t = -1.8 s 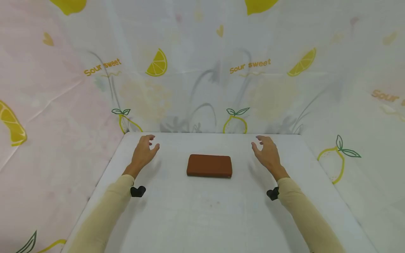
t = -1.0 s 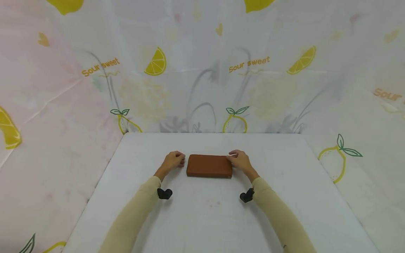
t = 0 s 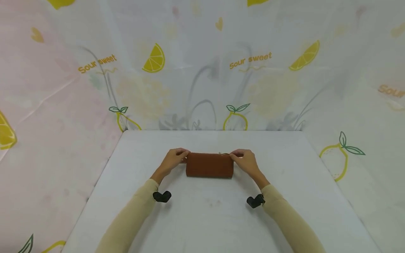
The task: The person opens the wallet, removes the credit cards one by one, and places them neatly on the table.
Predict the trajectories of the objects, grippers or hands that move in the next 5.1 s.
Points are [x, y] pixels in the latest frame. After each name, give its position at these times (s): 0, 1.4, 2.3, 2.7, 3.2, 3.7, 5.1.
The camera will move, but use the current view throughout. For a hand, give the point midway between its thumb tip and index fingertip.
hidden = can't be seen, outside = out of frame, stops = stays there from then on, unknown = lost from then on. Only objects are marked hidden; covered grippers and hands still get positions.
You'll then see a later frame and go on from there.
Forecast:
left hand: [186, 153] [220, 164] [219, 163] [216, 163] [209, 163] [205, 162] [180, 162]
right hand: [227, 155] [226, 164] [227, 164] [227, 164] [226, 164] [225, 163] [221, 166]

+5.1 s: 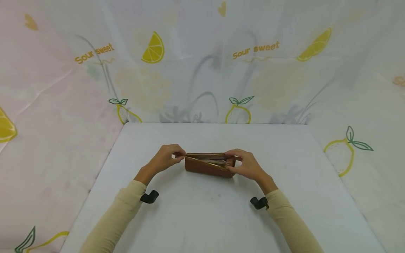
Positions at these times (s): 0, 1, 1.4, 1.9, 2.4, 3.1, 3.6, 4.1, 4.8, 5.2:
left hand: [180, 157] [180, 162] [180, 166] [184, 153] [199, 155] [201, 153] [202, 154] [201, 155] [201, 156] [205, 159]

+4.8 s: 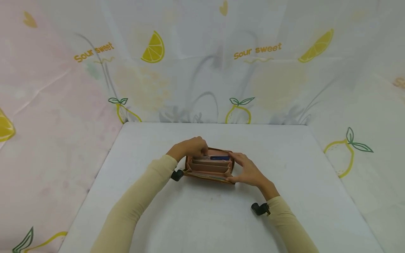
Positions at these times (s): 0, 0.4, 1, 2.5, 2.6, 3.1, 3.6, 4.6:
brown zip wallet: [209, 165] [213, 167] [219, 168] stops
black VIP card: hidden hidden hidden hidden hidden hidden [217, 157] [209, 143]
left hand: [201, 156] [206, 159] [211, 160] [216, 158] [216, 158] [217, 157] [212, 156] [202, 139]
right hand: [224, 167] [228, 168] [234, 170] stops

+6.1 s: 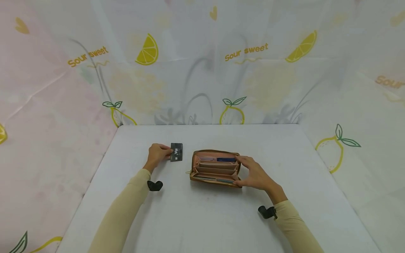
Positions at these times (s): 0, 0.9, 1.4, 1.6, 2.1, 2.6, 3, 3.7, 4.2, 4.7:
pale pink card: [208, 160] [208, 160] [208, 160] [209, 159] [211, 159] [210, 159] [211, 159] [208, 154] [196, 142] [178, 143]
left hand: [168, 151] [172, 145] [206, 153] [209, 160] [208, 162] [209, 160] [209, 158] [207, 149] [189, 134] [168, 137]

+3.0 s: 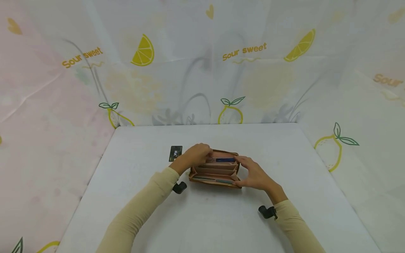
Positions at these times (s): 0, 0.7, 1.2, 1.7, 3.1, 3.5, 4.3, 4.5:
pale pink card: [209, 160] [206, 155] [194, 143] [176, 144] [163, 154] stops
left hand: [208, 159] [206, 150] [188, 135] [167, 138] [155, 150] [160, 157] [200, 145] [215, 153]

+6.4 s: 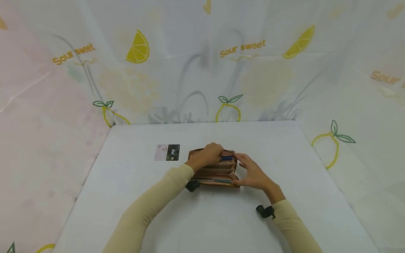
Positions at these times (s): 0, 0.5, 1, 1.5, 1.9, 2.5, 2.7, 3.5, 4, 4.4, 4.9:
black VIP card: hidden [226, 154] [225, 151] [219, 145] [204, 137] [176, 141] [165, 146] [147, 152] [149, 152] stops
left hand: [217, 159] [217, 157] [219, 148] [211, 142] [194, 136] [166, 142] [155, 147] [137, 153] [139, 154] stops

